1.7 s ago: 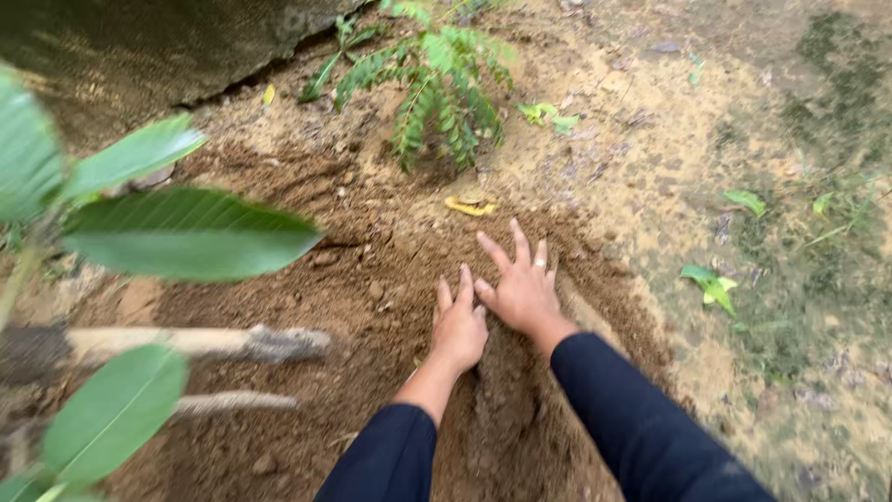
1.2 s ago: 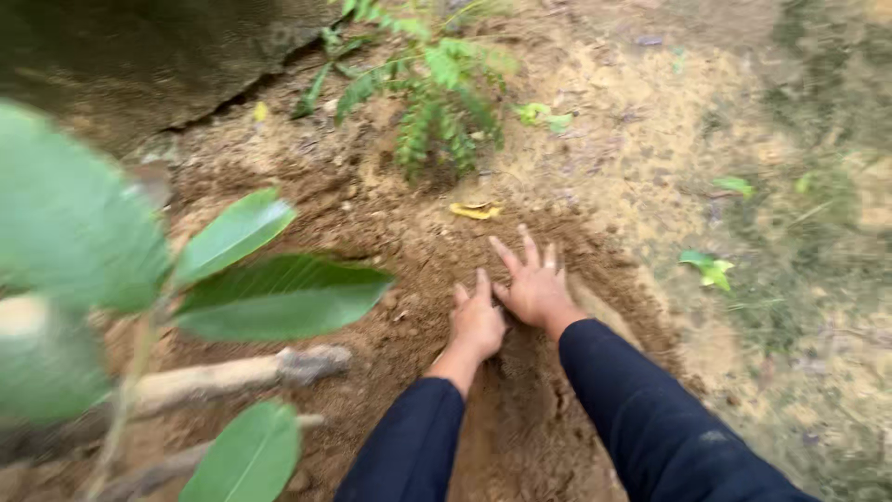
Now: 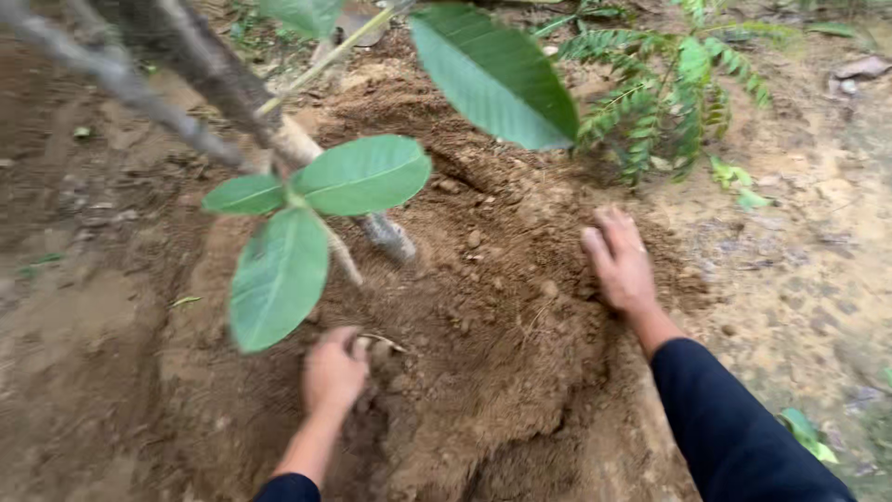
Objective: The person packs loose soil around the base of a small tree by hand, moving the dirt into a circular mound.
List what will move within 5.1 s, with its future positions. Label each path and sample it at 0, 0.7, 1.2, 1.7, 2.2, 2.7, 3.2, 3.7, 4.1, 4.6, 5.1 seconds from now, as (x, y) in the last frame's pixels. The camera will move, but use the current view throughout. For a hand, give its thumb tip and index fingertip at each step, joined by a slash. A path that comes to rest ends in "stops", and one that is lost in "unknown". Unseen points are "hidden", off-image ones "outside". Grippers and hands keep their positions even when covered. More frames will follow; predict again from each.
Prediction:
loose brown soil: (488, 321) (552, 302) (547, 207) (538, 203) (574, 261) (554, 288) (525, 273) (532, 274) (527, 277) (501, 298) (433, 335)
left hand: (364, 339)/(355, 326) (502, 314)/(467, 303) (528, 215)/(495, 198) (531, 160)/(497, 153) (615, 249)/(564, 218) (552, 257)/(542, 251) (473, 215)/(433, 199) (513, 216)/(492, 212) (495, 216)/(473, 217) (436, 291)/(437, 291) (336, 281)/(323, 279)
right hand: (586, 234)/(601, 209) (603, 281)/(662, 244) (540, 176)/(551, 130) (522, 146)/(522, 124) (582, 248)/(578, 225) (568, 238)/(575, 236) (544, 228)/(546, 190) (540, 224)/(540, 203) (535, 223)/(539, 204) (542, 232)/(542, 204) (447, 260)/(443, 226)

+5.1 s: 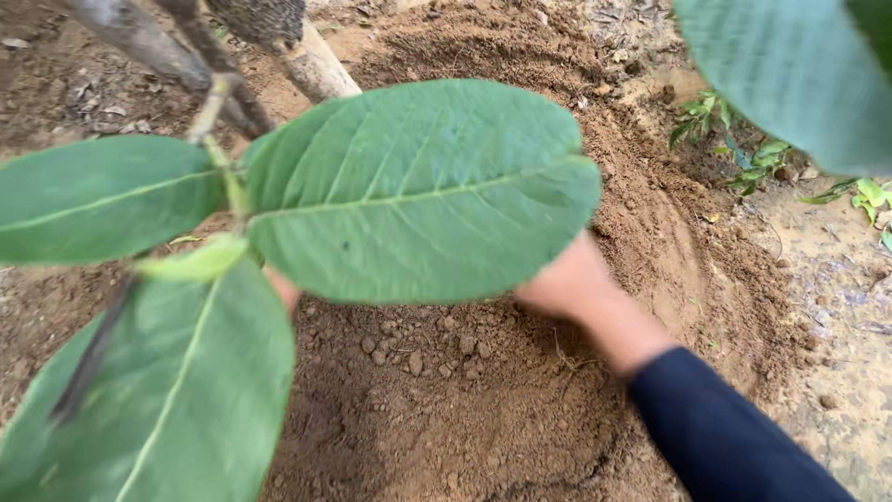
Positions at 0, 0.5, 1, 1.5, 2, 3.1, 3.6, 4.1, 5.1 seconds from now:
loose brown soil: (460, 342) (426, 342) (460, 350) (489, 262) (543, 315) (621, 169) (614, 178) (672, 239) (632, 280)
left hand: (353, 249)/(339, 241) (352, 271)/(329, 282) (457, 363)/(417, 338) (445, 209)/(461, 199) (439, 314)/(409, 311) (613, 97)/(572, 72) (574, 76)/(536, 50) (591, 202)/(554, 182) (712, 249)/(676, 191)
right hand: (498, 262)/(500, 213) (448, 340)/(484, 258) (473, 372)/(489, 309) (512, 192)/(507, 186) (680, 235)/(679, 214) (664, 141)/(681, 98) (666, 134)/(676, 98) (767, 215)/(805, 185) (682, 257)/(683, 203)

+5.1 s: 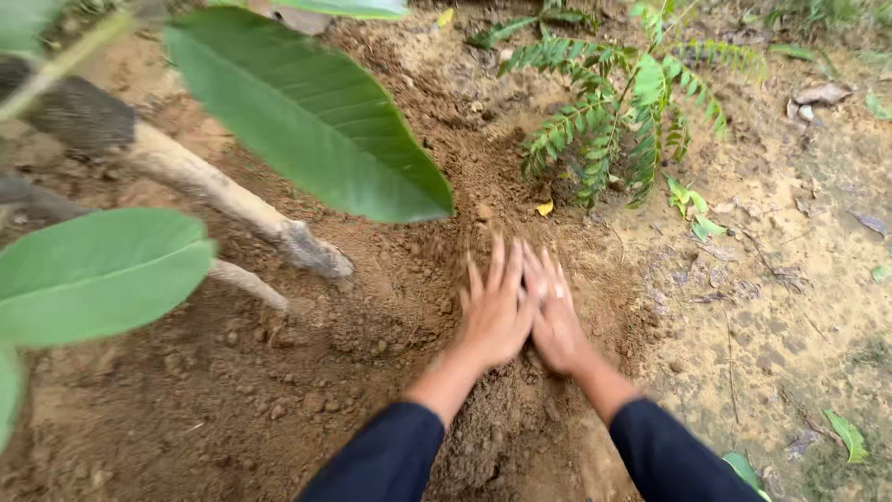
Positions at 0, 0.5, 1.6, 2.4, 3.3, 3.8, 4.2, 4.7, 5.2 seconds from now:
loose brown soil: (488, 307) (451, 321) (417, 422) (402, 427) (359, 473) (353, 501) (321, 483) outside outside
left hand: (538, 274)/(512, 232) (417, 315)/(416, 325) (452, 454)/(430, 418) (438, 488)/(405, 450) outside outside outside outside outside
right hand: (518, 283)/(519, 240) (480, 318)/(466, 300) (476, 478)/(493, 411) (446, 406)/(439, 388) outside/(391, 460) (396, 443)/(382, 388) (368, 495)/(367, 474) outside/(342, 459) outside

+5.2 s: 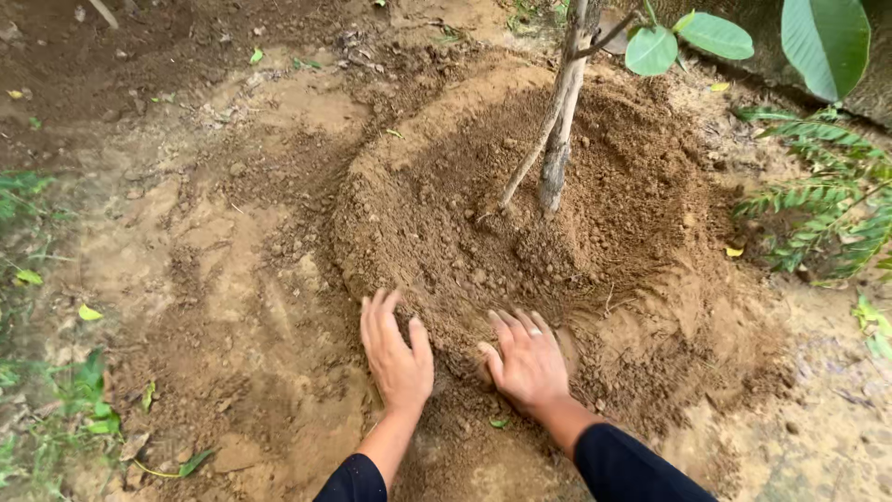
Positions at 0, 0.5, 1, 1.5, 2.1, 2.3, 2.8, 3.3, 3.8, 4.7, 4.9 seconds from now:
loose brown soil: (495, 279) (486, 273) (483, 263) (483, 261) (472, 244) (468, 240) (460, 234) (470, 260) (500, 270) (559, 268) (556, 276)
left hand: (413, 317)/(396, 292) (390, 317)/(362, 302) (431, 297)/(380, 286) (376, 326)/(343, 306) (382, 269)/(341, 265) (402, 261)/(350, 251) (372, 243)/(357, 234) (402, 315)/(362, 301) (484, 337)/(464, 300) (543, 315)/(530, 308) (545, 318)/(534, 309)
right hand: (481, 339)/(495, 307) (448, 339)/(466, 295) (481, 305)/(484, 281) (413, 323)/(439, 274) (420, 294)/(434, 258) (428, 291)/(439, 259) (404, 251)/(415, 224) (432, 302)/(442, 276) (497, 336)/(500, 303) (629, 293)/(638, 261) (626, 285)/(641, 264)

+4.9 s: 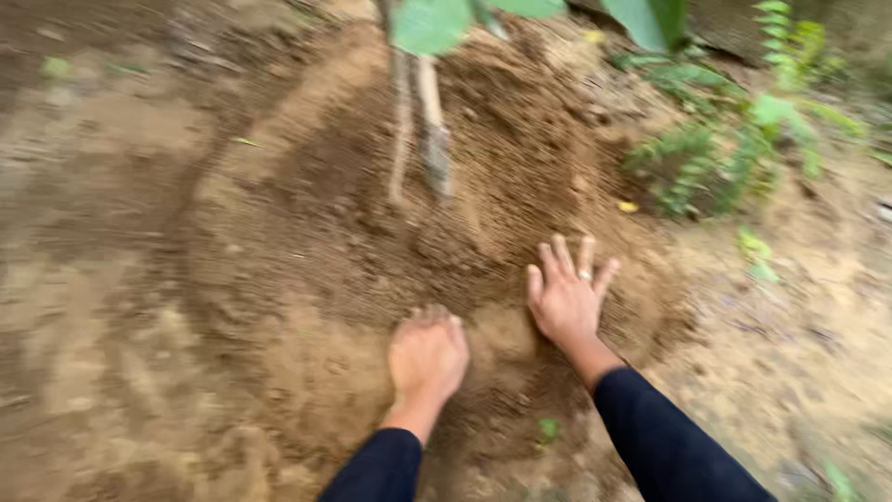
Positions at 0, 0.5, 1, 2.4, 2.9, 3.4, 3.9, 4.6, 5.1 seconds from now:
loose brown soil: (460, 272) (362, 262) (320, 242) (277, 223) (264, 213) (260, 215) (269, 211) (287, 210) (277, 200)
left hand: (454, 321)/(444, 311) (279, 334)/(225, 340) (244, 253)/(201, 243) (182, 245)/(159, 224) (181, 240)/(161, 223) (176, 187)/(160, 170) (265, 198)/(213, 155) (227, 154)/(217, 144) (269, 160)/(247, 122)
right hand: (531, 268)/(544, 242) (296, 312)/(319, 266) (288, 284)/(313, 244) (215, 245)/(252, 218) (232, 263)/(287, 231) (228, 284)/(297, 250) stops

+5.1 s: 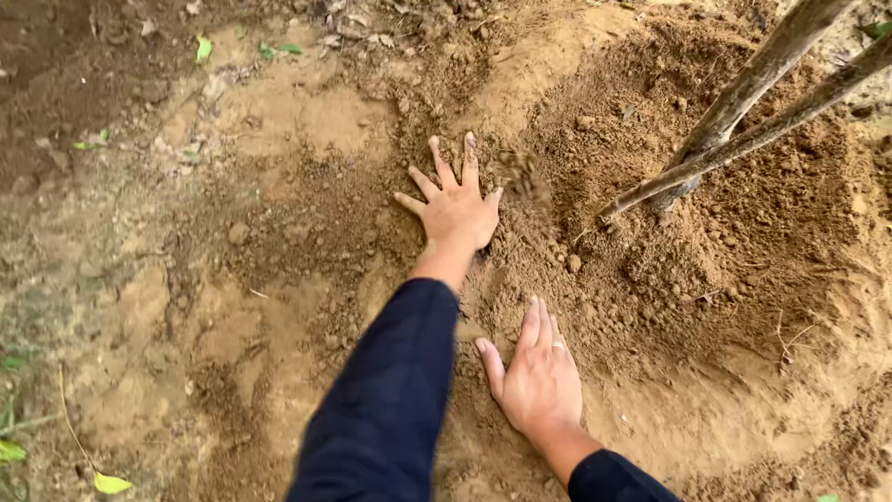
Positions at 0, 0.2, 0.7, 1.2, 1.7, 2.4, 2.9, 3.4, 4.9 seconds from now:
loose brown soil: (509, 237) (508, 247) (497, 271) (494, 245) (512, 298) (644, 295) (724, 299) (758, 270) (830, 266)
small green leaf with dark spots: hidden hidden hidden hidden hidden (726, 265) (726, 265) (714, 246) (722, 209)
left hand: (499, 189)/(468, 137) (511, 247)/(477, 197) (386, 262)/(372, 232) (393, 253)/(378, 225) (388, 251)/(370, 222) (583, 323)/(534, 288) (671, 333)/(584, 281) (742, 307)/(670, 284) (830, 269)/(833, 216)
right hand: (482, 343)/(542, 300) (486, 346)/(542, 300) (518, 310)/(553, 311) (496, 184)/(512, 204) (502, 282)/(505, 269) outside/(875, 267) (844, 316)/(835, 277) (841, 271)/(830, 253) (855, 256)/(862, 210)

